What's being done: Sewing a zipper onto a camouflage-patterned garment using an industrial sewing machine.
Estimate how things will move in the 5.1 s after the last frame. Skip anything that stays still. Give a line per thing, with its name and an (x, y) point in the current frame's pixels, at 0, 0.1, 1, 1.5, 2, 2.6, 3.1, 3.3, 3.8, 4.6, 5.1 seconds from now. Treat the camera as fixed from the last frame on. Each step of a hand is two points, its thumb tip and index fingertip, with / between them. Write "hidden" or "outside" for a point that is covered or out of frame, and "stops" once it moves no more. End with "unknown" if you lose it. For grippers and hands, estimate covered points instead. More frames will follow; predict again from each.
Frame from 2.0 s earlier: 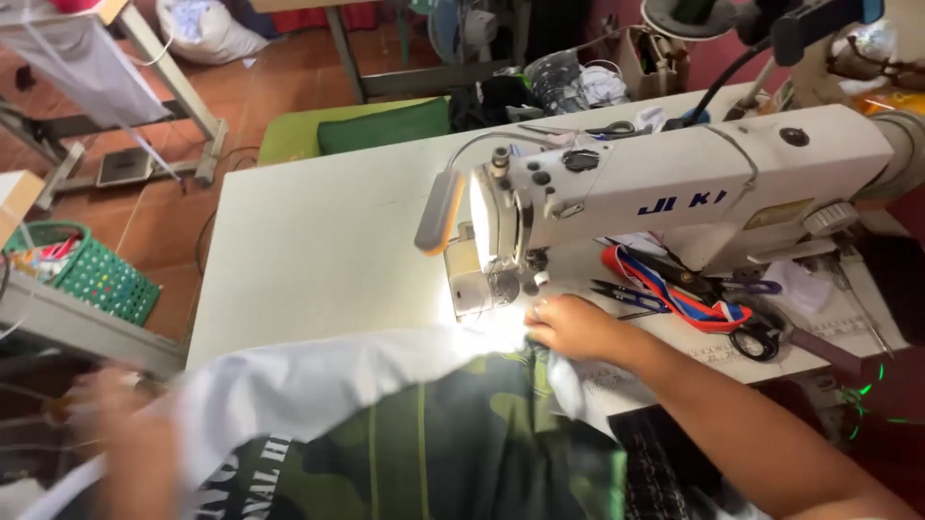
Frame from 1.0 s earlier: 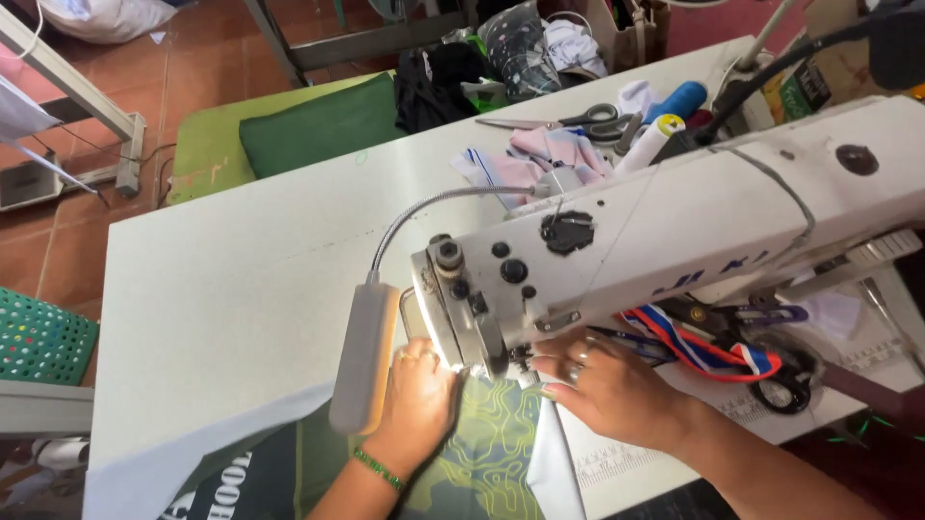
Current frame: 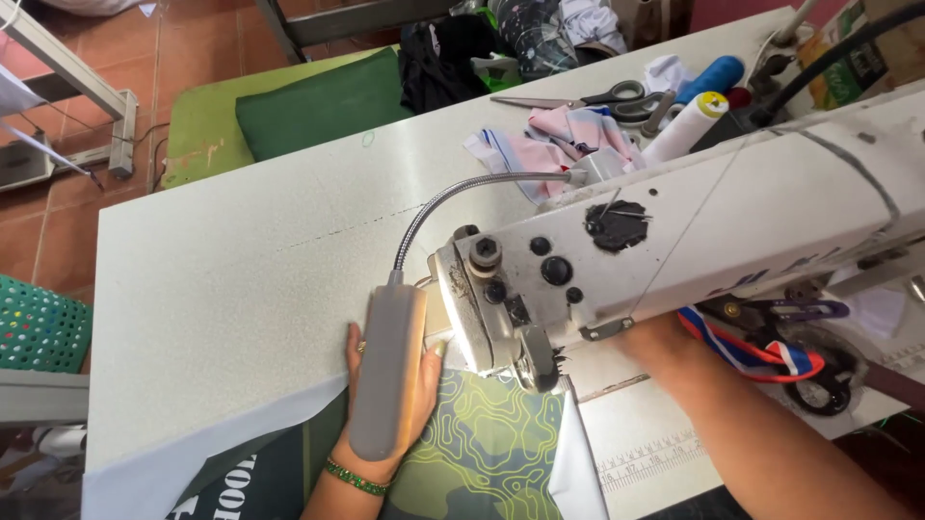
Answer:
green camouflage garment panel: (361, 462) (363, 467) (362, 519) outside outside (284, 485) (304, 514) (314, 481) (317, 491) (297, 509) outside
left hand: (440, 351)/(419, 304) (435, 346)/(408, 299) (382, 390)/(321, 342) (157, 442)/(93, 447) outside/(398, 493) (147, 462)/(105, 424) (274, 458)/(226, 401) (273, 453)/(218, 398) (295, 429)/(231, 382) outside outside
right hand: (573, 357)/(599, 313) (570, 363)/(565, 342) (582, 466)/(579, 405) outside (489, 486)/(490, 461) outside/(415, 505) (491, 510)/(481, 482) (520, 440)/(493, 398) (508, 405)/(508, 381) (487, 444)/(474, 418) (484, 482)/(481, 476)

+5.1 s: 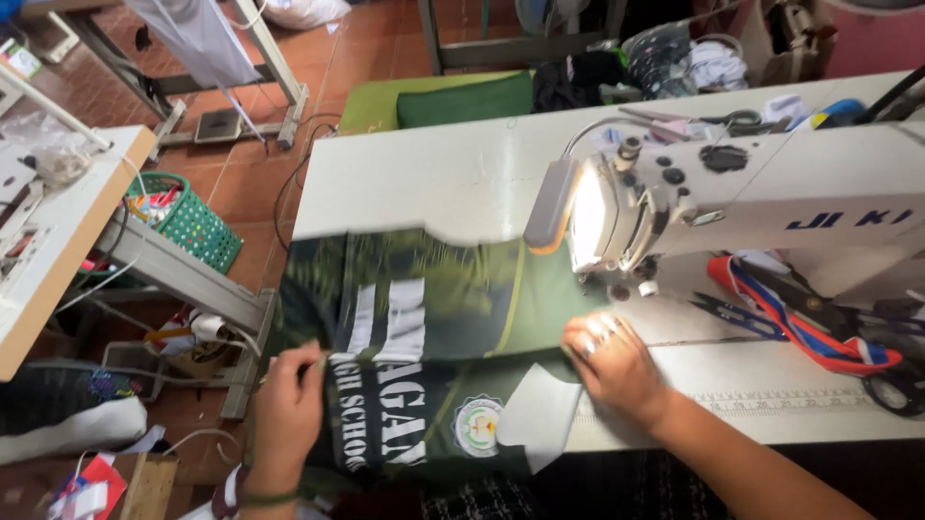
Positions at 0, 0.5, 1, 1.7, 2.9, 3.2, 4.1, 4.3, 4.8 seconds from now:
green camouflage garment panel: (419, 354) (449, 377) (446, 340) (465, 367) (474, 350) (472, 352) (479, 345) (472, 340) (510, 328)
left hand: (317, 367)/(320, 366) (190, 428)/(195, 377) (165, 327)/(158, 296) (469, 283)/(472, 267) (464, 276)/(469, 274) (464, 278)/(469, 280) (441, 319)/(434, 318) (443, 302)/(440, 295) (439, 295)/(445, 289)
right hand: (568, 347)/(566, 343) (818, 299)/(778, 299) (727, 412)/(725, 421) (611, 348)/(595, 336) (655, 340)/(659, 343) (664, 348)/(665, 347) (649, 324)/(655, 325) (649, 322)/(660, 322) (654, 295)/(674, 302)

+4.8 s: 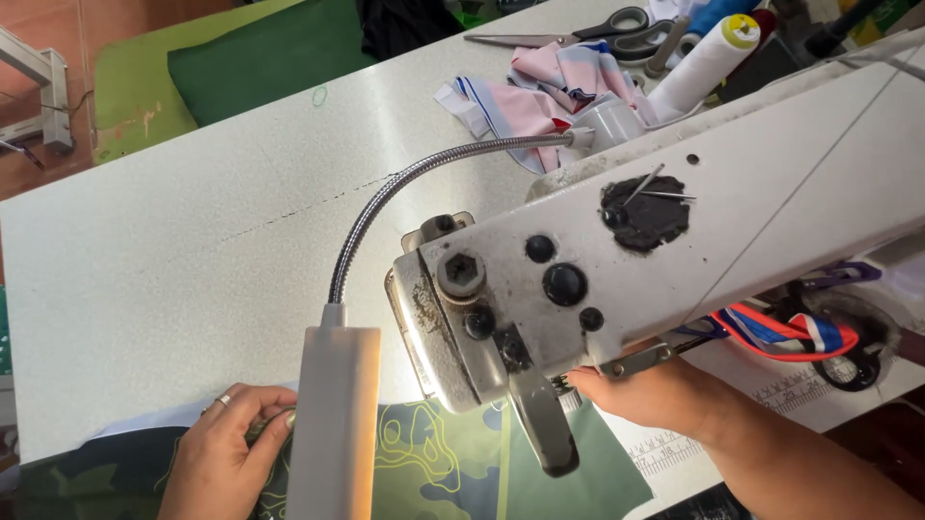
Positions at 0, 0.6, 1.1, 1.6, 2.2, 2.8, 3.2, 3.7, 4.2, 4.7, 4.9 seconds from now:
green camouflage garment panel: (390, 469) (327, 507) (328, 510) (337, 519) outside outside outside outside outside outside outside
left hand: (283, 419)/(292, 399) (276, 410)/(284, 405) (304, 389)/(310, 380) (286, 400)/(297, 393) outside (287, 459)/(302, 450) (275, 462)/(290, 453) (244, 516)/(266, 511) outside (260, 519)/outside outside
right hand: (574, 357)/(604, 373) (577, 386)/(582, 385) (554, 387)/(547, 374) (571, 401)/(546, 375) (617, 477)/(599, 473) (574, 431)/(563, 422) (568, 430)/(563, 419) (585, 461)/(581, 458) outside (599, 471)/(601, 469) (602, 472)/(602, 476)

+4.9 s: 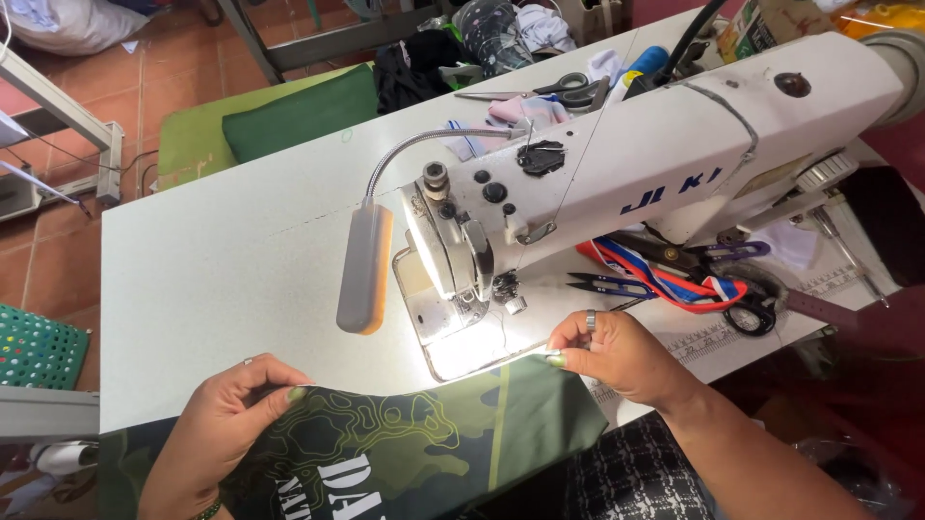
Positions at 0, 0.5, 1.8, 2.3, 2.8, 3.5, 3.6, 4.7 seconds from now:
green camouflage garment panel: (361, 455) (371, 420) (355, 409) (351, 410) (333, 390) (316, 410) stops
left hand: (299, 386)/(309, 393) (345, 337)/(350, 332) (380, 321)/(357, 294) (359, 450)/(295, 422) (322, 372)/(256, 350) (285, 414)/(217, 391) (284, 414)/(216, 391) (313, 435)/(232, 417)
right hand: (553, 359)/(552, 360) (549, 301)/(551, 308) (506, 337)/(500, 303) (532, 369)/(538, 307) (518, 315)/(531, 283) (488, 347)/(494, 293) stops

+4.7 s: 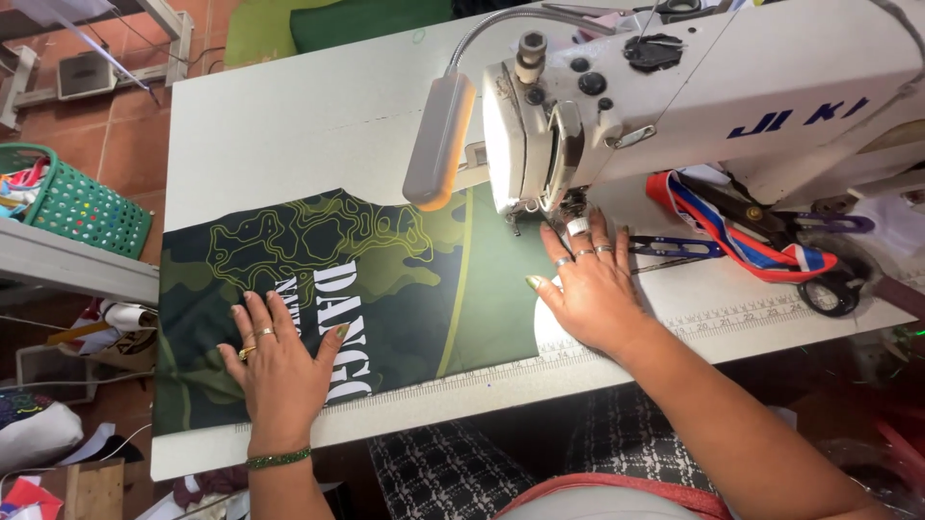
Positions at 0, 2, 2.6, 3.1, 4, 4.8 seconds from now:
large black-handled tailor's shears: (773, 234) (773, 234) (791, 233) (808, 232) (673, 361) (625, 334)
right hand: (531, 276)/(545, 225) (889, 276)/(880, 244) unknown

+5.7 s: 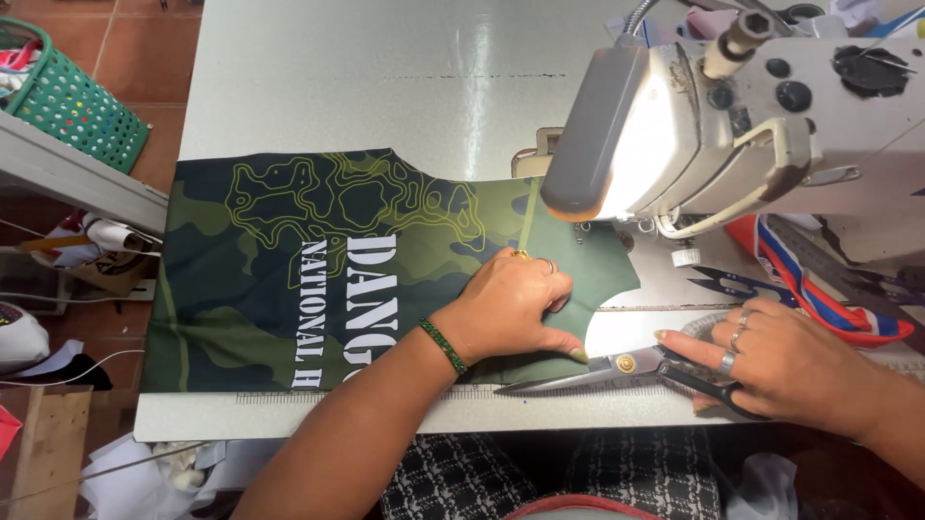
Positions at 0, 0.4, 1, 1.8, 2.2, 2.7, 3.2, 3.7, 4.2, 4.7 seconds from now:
green camouflage garment panel: (376, 274) (369, 271) (369, 273) (373, 271) (367, 272) (370, 283) (379, 356) (393, 346) (393, 346) (403, 327)
large black-handled tailor's shears: (643, 365) (616, 370) (586, 366) (586, 362) (665, 377) (850, 313) (847, 296) (847, 296) (847, 296) hidden
left hand: (581, 355)/(541, 309) (577, 357)/(544, 313) (575, 354)/(544, 311) (575, 352)/(546, 311) (577, 355)/(545, 311) (540, 256)/(518, 197) (519, 445)/(522, 333) (544, 423)/(531, 334) (565, 314)/(557, 307) (591, 298)/(587, 278)
right hand: (694, 400)/(667, 337) (663, 423)/(638, 335) (629, 410)/(607, 335) (625, 380)/(605, 335) (733, 456)/(692, 348) (870, 408)/(900, 318) (746, 313)/(737, 265) (698, 225)/(689, 225) (662, 238)/(663, 221) (653, 246)/(646, 229)

